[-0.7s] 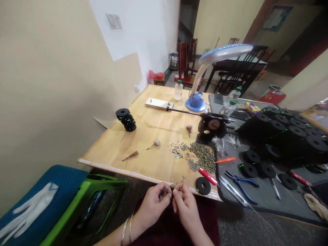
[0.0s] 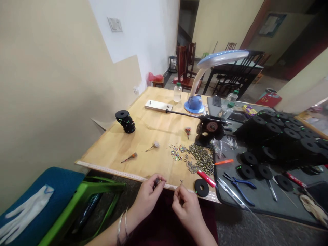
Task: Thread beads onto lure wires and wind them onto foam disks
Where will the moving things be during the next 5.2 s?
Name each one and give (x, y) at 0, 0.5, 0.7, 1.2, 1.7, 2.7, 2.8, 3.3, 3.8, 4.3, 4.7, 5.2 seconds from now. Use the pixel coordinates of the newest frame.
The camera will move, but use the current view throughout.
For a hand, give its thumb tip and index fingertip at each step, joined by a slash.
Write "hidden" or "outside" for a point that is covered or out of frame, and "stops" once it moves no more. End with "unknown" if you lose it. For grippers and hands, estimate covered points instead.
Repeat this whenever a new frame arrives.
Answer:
bunch of dark beads on wires with white stem: (157, 182) (158, 188) (162, 184) (154, 172) (156, 169) (155, 164) stops
bunch of light grey beads on wires: (154, 146) (154, 146) (154, 146) (154, 146) (154, 146) (156, 144) (157, 145) (166, 183) (167, 187) (160, 188) (156, 188) (155, 189)
thin lure line with small beads: (173, 187) (173, 189) (176, 187) (173, 176) (166, 169) (176, 176) (176, 177) (171, 187) (171, 189) (169, 191) (167, 197) (166, 198)
left hand: (164, 179)/(164, 182) (169, 189)/(170, 189) (175, 186)/(174, 188) (166, 172)/(164, 178) (166, 169)/(166, 175) (154, 148)/(158, 144) (154, 146)/(158, 141) (170, 190)/(169, 188) (172, 193)/(168, 192) (171, 191)/(168, 195) (167, 189)/(163, 194) (166, 190)/(163, 195)
right hand: (176, 197)/(176, 202) (179, 186)/(179, 192) (177, 188)/(177, 194) (178, 177)/(177, 174) (163, 170)/(164, 166) (180, 178)/(179, 182) (180, 177)/(179, 181) (174, 186)/(173, 191) (173, 186)/(172, 192) (171, 190)/(172, 197) (166, 195)/(170, 204) (165, 195)/(168, 204)

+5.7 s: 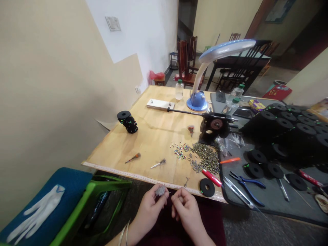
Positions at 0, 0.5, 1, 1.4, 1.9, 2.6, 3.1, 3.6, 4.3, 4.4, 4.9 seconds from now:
thin lure line with small beads: (171, 197) (172, 195) (172, 195) (173, 195) (173, 194) (169, 194) (172, 193) (172, 193) (176, 190) stops
right hand: (170, 193)/(174, 202) (172, 191)/(175, 200) (173, 192)/(175, 200) (174, 191)/(176, 200) (175, 190)/(176, 198) (170, 193)/(170, 192) (174, 190)/(171, 190) (173, 190)/(171, 187) (178, 186)/(178, 193) stops

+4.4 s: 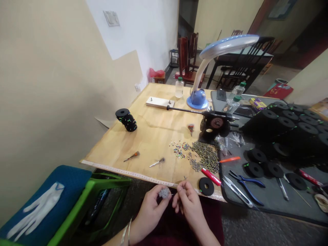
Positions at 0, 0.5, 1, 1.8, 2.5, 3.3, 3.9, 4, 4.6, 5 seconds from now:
bunch of light grey beads on wires: (165, 193) (163, 191) (161, 193) (149, 186) (152, 177) (156, 147) (157, 153) stops
silver thread snips: (237, 192) (237, 192) (237, 192) (237, 192) (237, 192) (237, 192) (237, 192) (237, 192) (236, 186) (202, 207)
thin lure line with small beads: (176, 189) (174, 189) (173, 190) (174, 188) (182, 182) (181, 177) (186, 178) (188, 181) (190, 187) (193, 193)
left hand: (170, 193)/(169, 198) (170, 191)/(170, 194) (172, 192)/(171, 197) (159, 191)/(155, 194) (166, 179)/(161, 182) (156, 148)/(157, 146) (189, 177)/(185, 179) (189, 179)/(185, 181) (190, 186)/(187, 188) (191, 190)/(189, 194)
right hand: (178, 184)/(178, 191) (177, 185)/(177, 193) (175, 188)/(176, 194) (177, 186)/(177, 191) (186, 180)/(182, 176) (184, 173)/(184, 178) (184, 179)/(182, 182) (189, 182)/(185, 181) (240, 193)/(239, 197) (206, 200)/(192, 204)

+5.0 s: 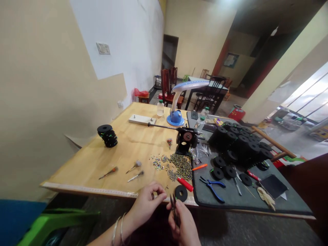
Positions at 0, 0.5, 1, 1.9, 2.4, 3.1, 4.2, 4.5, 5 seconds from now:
silver thread snips: (174, 208) (173, 208) (174, 209) (176, 203) (202, 194) (203, 197) stops
thin lure line with small beads: (167, 197) (168, 199) (168, 199) (171, 201) (161, 191) (160, 184) (145, 190) (136, 194) (139, 196)
left hand: (165, 194)/(164, 199) (165, 196)/(165, 203) (164, 197)/(166, 202) (166, 198)/(168, 203) (162, 189)/(160, 194) (162, 171)/(157, 176) (141, 179)/(139, 185) (121, 186)/(122, 191) (129, 214)/(137, 204)
right hand: (177, 199)/(167, 209) (175, 198)/(166, 207) (177, 198)/(167, 206) (177, 199)/(171, 208) (200, 194)/(201, 194) (161, 187)/(157, 188) (150, 190)/(150, 197) (148, 195)/(146, 201) (147, 195)/(146, 201)

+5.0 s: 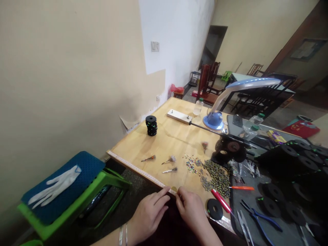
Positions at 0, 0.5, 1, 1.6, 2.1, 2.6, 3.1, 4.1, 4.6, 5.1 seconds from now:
thin lure line with small beads: (173, 193) (170, 191) (169, 191) (168, 190) (174, 193) (174, 193) (185, 197) (207, 198) (207, 197) (209, 192)
left hand: (163, 207)/(171, 200) (159, 208)/(168, 193) (157, 204)/(166, 189) (156, 202)/(165, 187) (156, 201)/(165, 188) (158, 202)/(165, 188) (185, 192)/(186, 192) (210, 185)/(202, 194) (210, 185)/(203, 193) (208, 179)/(201, 186)
right hand: (180, 195)/(178, 200) (176, 193)/(174, 198) (175, 192)/(173, 197) (174, 191)/(172, 196) (184, 195)/(182, 200) (186, 198)/(183, 202) (189, 197)/(189, 203) (208, 201)/(207, 204) (208, 200)/(208, 205) (208, 202)/(204, 202)

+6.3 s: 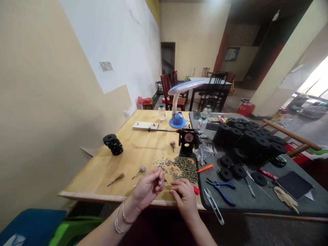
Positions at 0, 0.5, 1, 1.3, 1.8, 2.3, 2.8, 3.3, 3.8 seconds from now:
right hand: (172, 189)/(170, 192) (170, 186)/(168, 186) (171, 187)/(169, 190) (170, 186)/(169, 187) (173, 187)/(171, 190) (173, 189)/(170, 184) (171, 185)/(169, 187) (173, 188)/(170, 191) (170, 184)/(169, 186)

